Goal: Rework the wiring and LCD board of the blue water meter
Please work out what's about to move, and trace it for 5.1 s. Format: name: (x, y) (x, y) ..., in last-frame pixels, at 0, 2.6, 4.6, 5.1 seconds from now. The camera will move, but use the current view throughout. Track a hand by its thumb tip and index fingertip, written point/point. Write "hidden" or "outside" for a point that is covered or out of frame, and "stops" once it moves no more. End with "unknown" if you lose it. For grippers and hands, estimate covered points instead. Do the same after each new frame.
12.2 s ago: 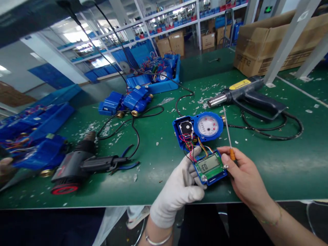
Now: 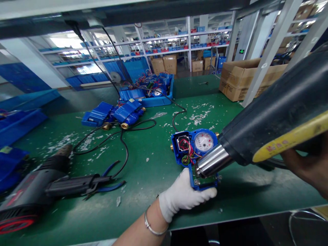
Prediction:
black heat gun with yellow label: (272, 126) (235, 112) stops
left hand: (221, 195)/(218, 172) (215, 188)/(208, 168) (213, 190)/(211, 169) (212, 189)/(210, 174)

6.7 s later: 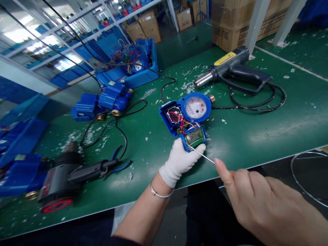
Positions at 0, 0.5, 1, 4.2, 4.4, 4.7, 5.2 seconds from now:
orange-handled screwdriver: (211, 161) (207, 164) (215, 164) hidden (211, 160) (210, 158) (203, 158)
left hand: (206, 148)/(203, 137) (205, 146)/(202, 136) (205, 151)/(202, 139) (200, 150)/(197, 147) (200, 149)/(197, 146) (201, 148)/(198, 142) (198, 145)/(197, 138)
right hand: (244, 184)/(220, 164) (232, 188)/(211, 168) (255, 183)/(221, 166) unknown

